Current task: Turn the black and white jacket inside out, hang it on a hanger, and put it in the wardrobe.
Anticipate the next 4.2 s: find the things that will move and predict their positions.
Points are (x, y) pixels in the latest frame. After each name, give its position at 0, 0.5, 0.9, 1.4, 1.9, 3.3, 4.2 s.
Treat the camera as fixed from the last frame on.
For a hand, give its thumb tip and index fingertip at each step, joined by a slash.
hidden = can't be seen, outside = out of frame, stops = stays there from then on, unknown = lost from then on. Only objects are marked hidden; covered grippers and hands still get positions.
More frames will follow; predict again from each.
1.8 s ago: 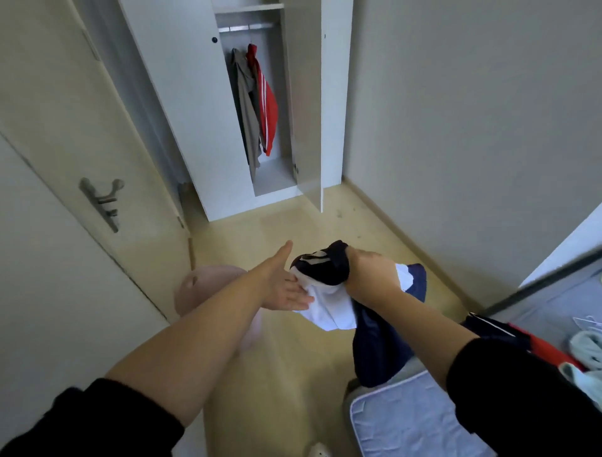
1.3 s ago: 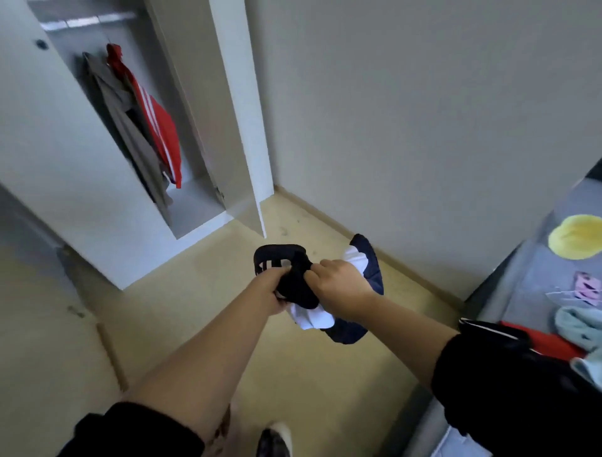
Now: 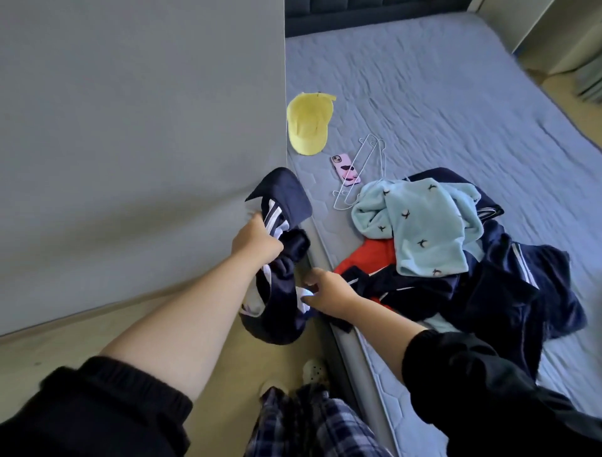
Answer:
black and white zip jacket: (276, 259) (319, 254) (337, 249) (348, 234) (345, 247) (370, 274) (382, 272)
light blue fleece garment: (421, 222) (421, 222) (420, 215) (449, 207) (437, 217) (501, 206) (486, 194)
red garment: (371, 258) (371, 258) (380, 248) (390, 245) (388, 260) (434, 230) (470, 213)
navy garment with white stripes: (499, 287) (499, 287) (497, 280) (498, 266) (475, 281) (480, 245) (495, 240)
left hand: (274, 238)/(266, 223) (318, 249)/(318, 237) (339, 234)/(339, 224) (352, 214)/(351, 203) (352, 220)/(352, 204) (375, 248)/(373, 233) (385, 244)/(387, 232)
right hand: (302, 298)/(306, 281) (356, 293)/(346, 261) (404, 263)/(401, 258) (390, 213)/(398, 189) (374, 251)/(375, 225) (398, 270)/(390, 263) (421, 245)/(412, 235)

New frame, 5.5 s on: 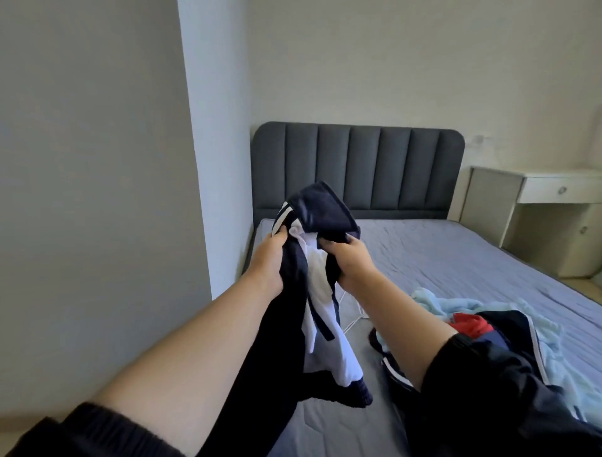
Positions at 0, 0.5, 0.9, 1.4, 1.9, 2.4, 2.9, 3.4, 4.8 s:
black and white zip jacket: (306, 316) (328, 241) (348, 256) (323, 333) (311, 361) (298, 356) (308, 353) (308, 355) (320, 409)
left hand: (288, 227)/(294, 229) (256, 119)/(271, 131) (263, 128)/(272, 123) (290, 240)/(266, 240) (262, 398)/(253, 361) (251, 356)/(254, 335) (299, 405)/(308, 405) (264, 412)/(291, 409) (321, 395)/(312, 377)
right hand: (316, 245)/(317, 241) (394, 136)/(383, 124) (427, 137)/(418, 118) (369, 256)/(382, 249) (291, 403)/(308, 375) (340, 408)/(318, 390) (322, 396)/(329, 392) (367, 422)/(359, 406) (418, 301)/(415, 306)

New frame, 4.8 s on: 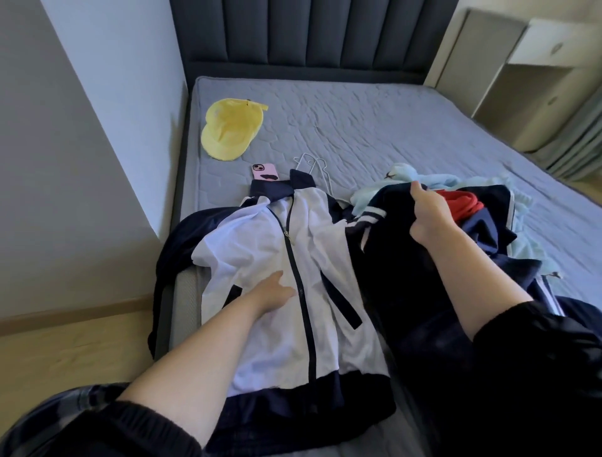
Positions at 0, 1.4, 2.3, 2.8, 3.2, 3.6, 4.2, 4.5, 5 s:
black and white zip jacket: (292, 302) (285, 294) (272, 291) (290, 304) (285, 308) (291, 311) (287, 313) (285, 314) (278, 306)
white wire hanger: (309, 166) (309, 166) (309, 166) (309, 166) (309, 166) (309, 166) (283, 176) (264, 167) (300, 177)
left hand: (292, 289)/(280, 269) (247, 260)/(249, 249) (204, 275)/(201, 276) (266, 259)/(247, 226) (225, 249)/(227, 248) (245, 258)/(237, 255) (238, 256)/(233, 246) (244, 263)/(263, 238) (235, 232)/(229, 246)
right hand: (414, 178)/(406, 185) (315, 283)/(314, 281) (294, 265)/(293, 265) (298, 231)/(305, 209) (323, 266)/(326, 270) (306, 221)/(303, 221) (314, 209)/(310, 207) (302, 195)/(296, 199) (333, 212)/(330, 206)

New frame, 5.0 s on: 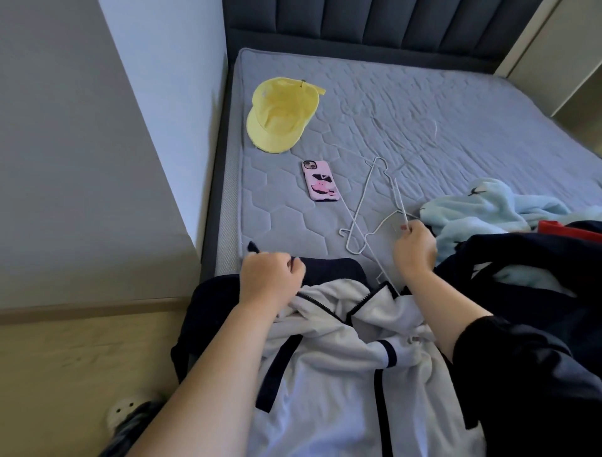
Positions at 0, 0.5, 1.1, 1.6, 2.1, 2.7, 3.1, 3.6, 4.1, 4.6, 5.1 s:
black and white zip jacket: (343, 367) (341, 367) (358, 362) (396, 327) (361, 372) (363, 407) (369, 430) (359, 382) (332, 403) (330, 389) (334, 351)
white wire hanger: (376, 193) (346, 200) (362, 142) outside outside (529, 133) (444, 174) (532, 67) outside outside outside
left hand: (290, 258)/(283, 276) (269, 292)/(236, 289) (280, 210)/(291, 201) outside outside outside/(217, 21) outside/(515, 48) outside/(396, 4) outside/(356, 58) outside outside
right hand: (409, 238)/(404, 229) (395, 232)/(381, 226) (428, 162)/(414, 166) outside outside outside (535, 79)/(527, 155) outside outside (461, 131)/(439, 121) (401, 211)/(410, 244)

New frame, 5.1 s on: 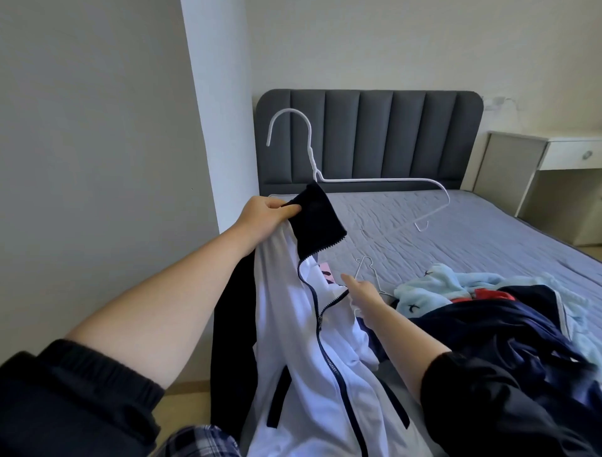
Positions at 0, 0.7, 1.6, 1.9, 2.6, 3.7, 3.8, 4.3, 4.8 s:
black and white zip jacket: (306, 339) (318, 358) (320, 371) (320, 359) (300, 316) outside outside outside outside
white wire hanger: (325, 200) (283, 251) (286, 273) (306, 263) (269, 192) outside outside outside outside
left hand: (299, 206)/(299, 215) (250, 260)/(238, 270) (256, 281)/(248, 286) (277, 274)/(268, 284) (243, 202)/(223, 215) outside outside outside outside
right hand: (341, 278)/(347, 294) (396, 253)/(396, 256) (407, 247)/(406, 256) (350, 215)/(356, 217) (329, 184)/(328, 193) outside outside outside outside

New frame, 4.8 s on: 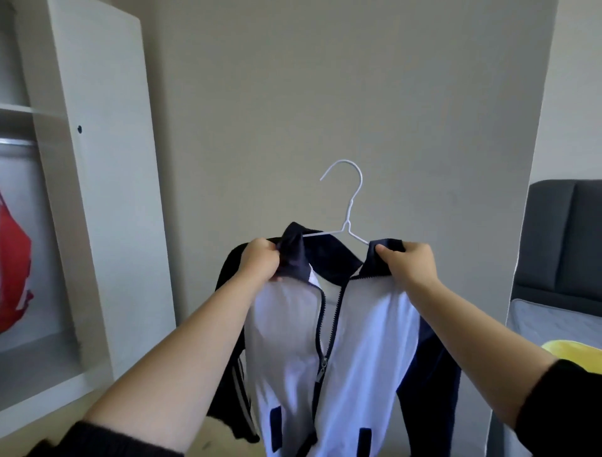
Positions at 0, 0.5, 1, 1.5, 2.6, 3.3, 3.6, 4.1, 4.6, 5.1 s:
black and white zip jacket: (329, 358) (365, 375) (370, 384) (376, 391) outside outside outside outside outside outside
white wire hanger: (346, 238) (363, 253) (373, 264) (388, 269) outside outside outside outside stops
left hand: (275, 256)/(283, 257) (307, 257)/(307, 244) (318, 255)/(325, 258) (325, 282)/(323, 296) outside/(595, 188) outside outside outside outside outside
right hand: (377, 247)/(376, 252) (400, 258)/(398, 264) (411, 271)/(403, 273) (428, 271)/(425, 275) outside outside outside outside outside outside

